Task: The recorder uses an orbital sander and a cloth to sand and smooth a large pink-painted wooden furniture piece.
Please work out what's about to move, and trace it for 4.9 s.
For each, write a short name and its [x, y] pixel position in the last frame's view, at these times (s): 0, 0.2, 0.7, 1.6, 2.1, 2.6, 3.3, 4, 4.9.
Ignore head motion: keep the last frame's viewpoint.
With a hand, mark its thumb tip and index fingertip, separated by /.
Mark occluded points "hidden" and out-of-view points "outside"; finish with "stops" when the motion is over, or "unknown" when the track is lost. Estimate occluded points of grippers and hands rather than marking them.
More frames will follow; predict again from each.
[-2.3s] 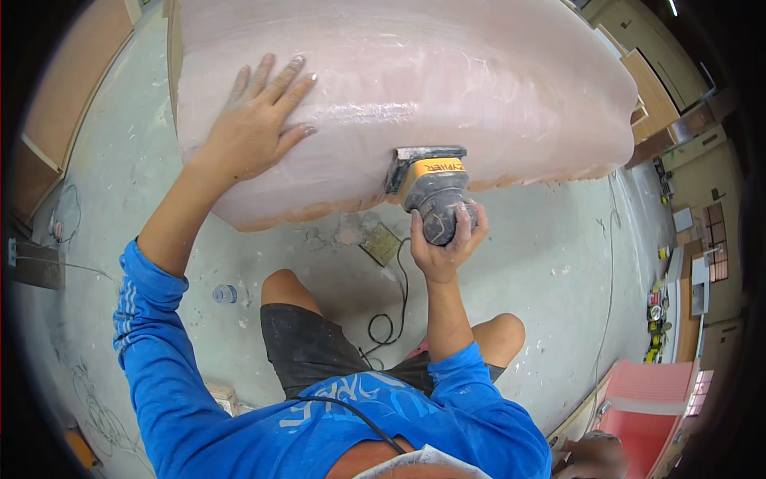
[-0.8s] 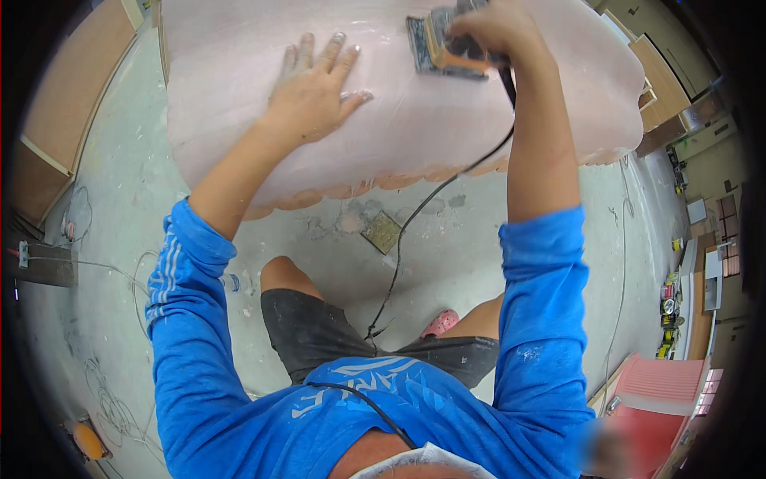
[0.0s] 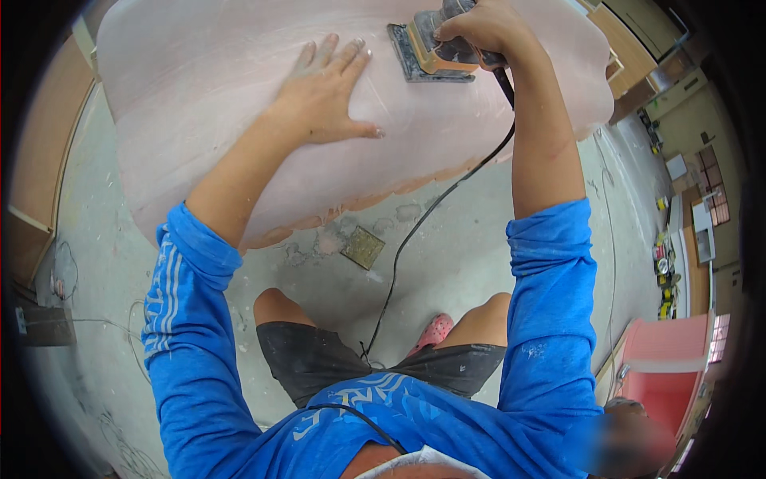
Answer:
orange and grey orbital sander: [438, 46] [451, 98] [473, 79] [502, 138] [496, 90] [506, 156] [479, 160] [498, 73] [430, 90]
left hand: [369, 126]/[364, 51] [362, 115]/[350, 39] [389, 105]/[358, 34] unknown
right hand: [453, 40]/outside [460, 112]/[484, 61] [480, 81]/[490, 32] [497, 156]/[536, 130] [512, 95]/[534, 63] [502, 170]/[534, 170] [462, 180]/[506, 173] [513, 67]/[518, 35] [414, 102]/[411, 63]

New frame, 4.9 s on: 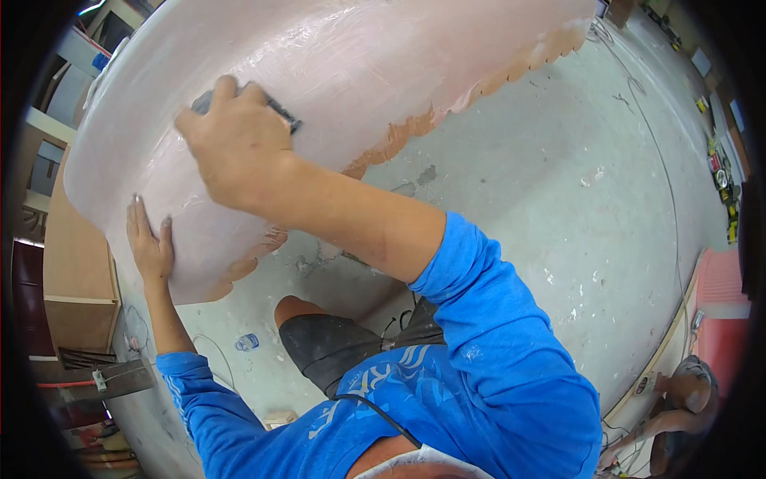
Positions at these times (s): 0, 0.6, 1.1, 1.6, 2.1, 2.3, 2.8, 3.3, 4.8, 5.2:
orange and grey orbital sander: [245, 110] [359, 45] [393, 118] [385, 151] [500, 138] [541, 218] [525, 257] [476, 290] [475, 242] [504, 210]
white cloth: hidden hidden hidden hidden [83, 87] [83, 87] [92, 103] [279, 73] [371, 25] [214, 165]
left hand: [171, 216]/[143, 191] [169, 213]/[139, 196] [166, 214]/[138, 196] [179, 216]/[145, 199] [103, 157]/[95, 149] [95, 119]/[89, 113] [84, 110]/[85, 118] [312, 76]/[316, 53] [412, 61]/[416, 35] [256, 185]/[236, 153]
right hand: [228, 137]/[211, 106] [366, 46]/outside [397, 143]/[424, 107] [388, 175]/[433, 149] [516, 154]/[563, 126] [557, 223]/[596, 186] [506, 265]/[597, 228] [478, 316]/[547, 280] [505, 267]/[497, 244] [530, 237]/[518, 221]

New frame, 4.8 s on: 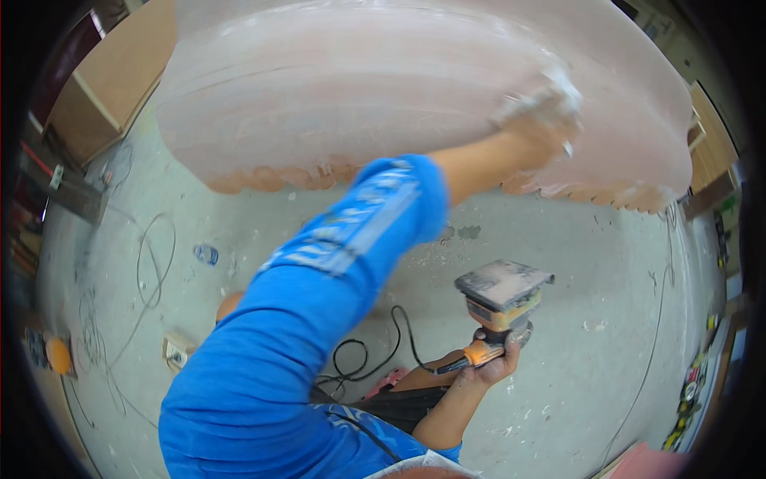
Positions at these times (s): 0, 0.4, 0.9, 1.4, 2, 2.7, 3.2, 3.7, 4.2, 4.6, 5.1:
orange and grey orbital sander: [504, 305] [534, 297] [519, 277] [511, 298] [539, 320] [521, 315] [537, 280] [465, 194] [505, 194] [484, 194] [494, 194]
white cloth: [548, 103] [388, 92] [185, 73] [310, 98] [499, 177] [423, 166] [420, 184] [289, 247] [265, 263] [270, 254] [283, 256]
left hand: [553, 147]/[568, 132] [388, 136]/[404, 101] [169, 61]/[140, 54] [320, 126]/[317, 92] [473, 195]/[499, 184] [418, 184]/[439, 174] [398, 196]/[419, 189] [271, 251]/[280, 235] [257, 261]/[265, 248] [260, 255]/[270, 242] [271, 259]/[276, 246]
right hand: [516, 338]/[517, 318] [542, 328]/[538, 312] [535, 311]/[535, 297] [521, 328]/[541, 309] [541, 352]/[544, 332] [529, 348]/[532, 327] [538, 294]/[557, 293] [452, 206]/[497, 216] [498, 204]/[538, 218] [475, 207]/[515, 218] [485, 205]/[526, 214]

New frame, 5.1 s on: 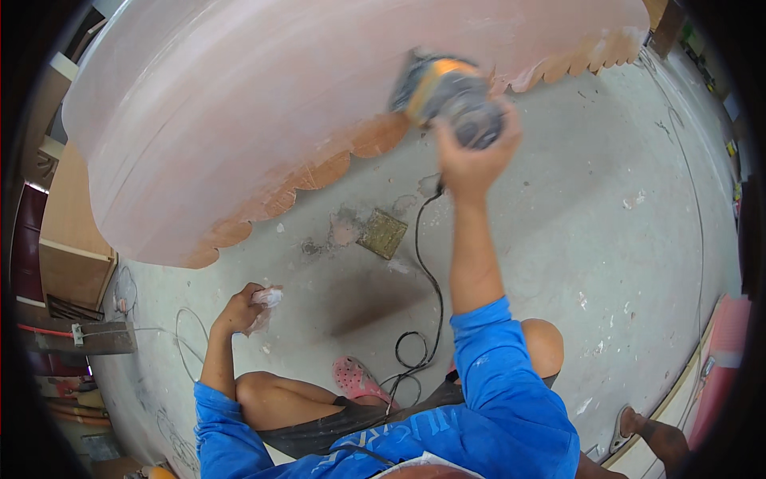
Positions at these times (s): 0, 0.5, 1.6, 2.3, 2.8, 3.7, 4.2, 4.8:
orange and grey orbital sander: [446, 98] [380, 130] [257, 193] [360, 161] [283, 152] [343, 105] [534, 71] [561, 93]
white cloth: [266, 302] [251, 311] [290, 357] [306, 344] [342, 306] [304, 307] [275, 295] [309, 330]
left hand: [261, 308]/[261, 292] [248, 312]/[244, 294] [277, 379]/[271, 351] [287, 364]/[295, 335] [329, 327]/[330, 295] [300, 318]/[300, 297] [271, 291]/[267, 279] [319, 344]/[296, 343]
right hand: [444, 118]/[502, 100] [374, 157]/[416, 133] [277, 224]/[268, 206] [364, 191]/[399, 170] [295, 209]/[269, 193] [356, 148]/[365, 108] [541, 88]/[583, 84] [584, 118]/[592, 100]

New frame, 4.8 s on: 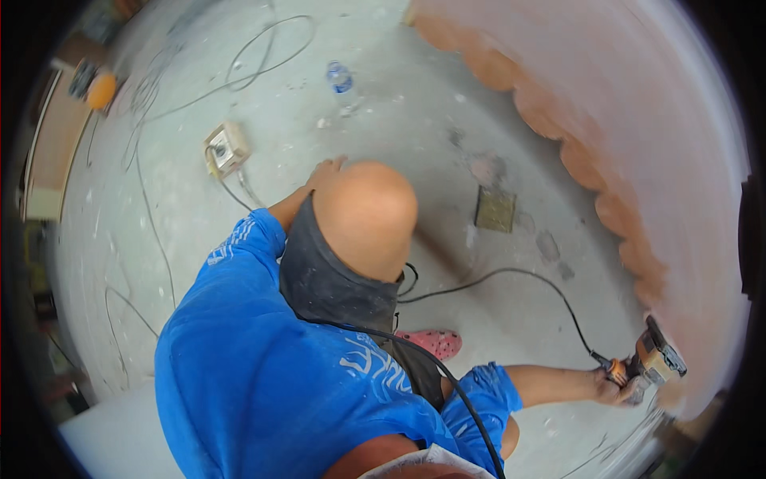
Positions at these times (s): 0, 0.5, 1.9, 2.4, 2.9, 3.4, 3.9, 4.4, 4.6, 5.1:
orange and grey orbital sander: [652, 359] [648, 258] [664, 336] [665, 330] [673, 316] [703, 326] [670, 244] [682, 319] [666, 237] [678, 324]
white cloth: [397, 174] [372, 200] stops
clear plastic water bottle: [340, 79] [341, 83] [711, 137] [723, 133] [730, 207] [444, 103] [424, 101] [404, 103] [418, 106] [412, 119]
left hand: [357, 176]/[346, 150] [350, 87]/[316, 62] unknown
right hand: [637, 384]/[647, 386] [623, 260]/[648, 309] [648, 330]/[660, 365] [647, 327]/[655, 368] [649, 304]/[673, 341] [693, 328]/[700, 364] [637, 246]/[678, 279] [671, 320]/[678, 363] [628, 227]/[669, 268] [672, 326]/[672, 360]

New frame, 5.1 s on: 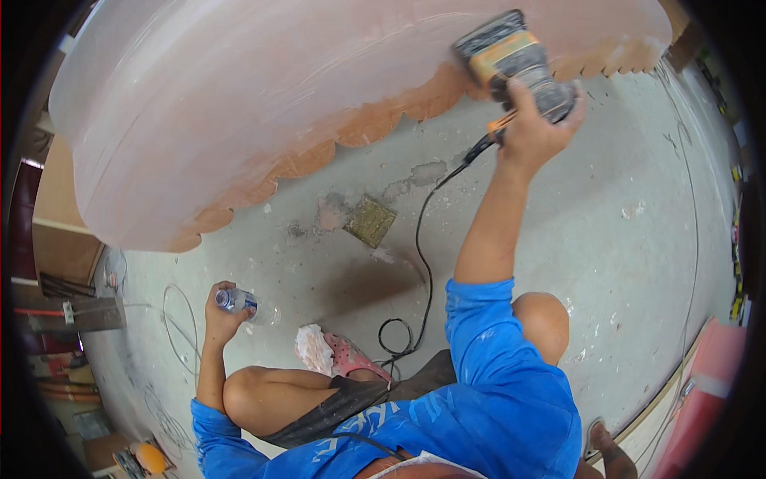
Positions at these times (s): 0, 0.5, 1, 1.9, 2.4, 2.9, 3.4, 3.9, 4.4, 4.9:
orange and grey orbital sander: [512, 66] [298, 100] [537, 10] outside outside outside outside outside outside [392, 19]
clear plastic water bottle: [242, 302] [253, 287] [258, 279] [255, 281] [256, 287] [258, 284] [259, 287] [261, 286] [252, 291] [194, 298]
left hand: [250, 311]/[231, 286] [265, 300]/[246, 271] [267, 292]/[255, 264] [263, 280]/[248, 269] [268, 286]/[249, 277] [269, 283]/[251, 275] [270, 285]/[252, 278] [271, 284]/[250, 278] [258, 291]/[243, 284] [202, 296]/[180, 280]
right hand: [508, 81]/[564, 78] [315, 158]/[279, 112] [542, 17]/[589, 2] outside outside unknown

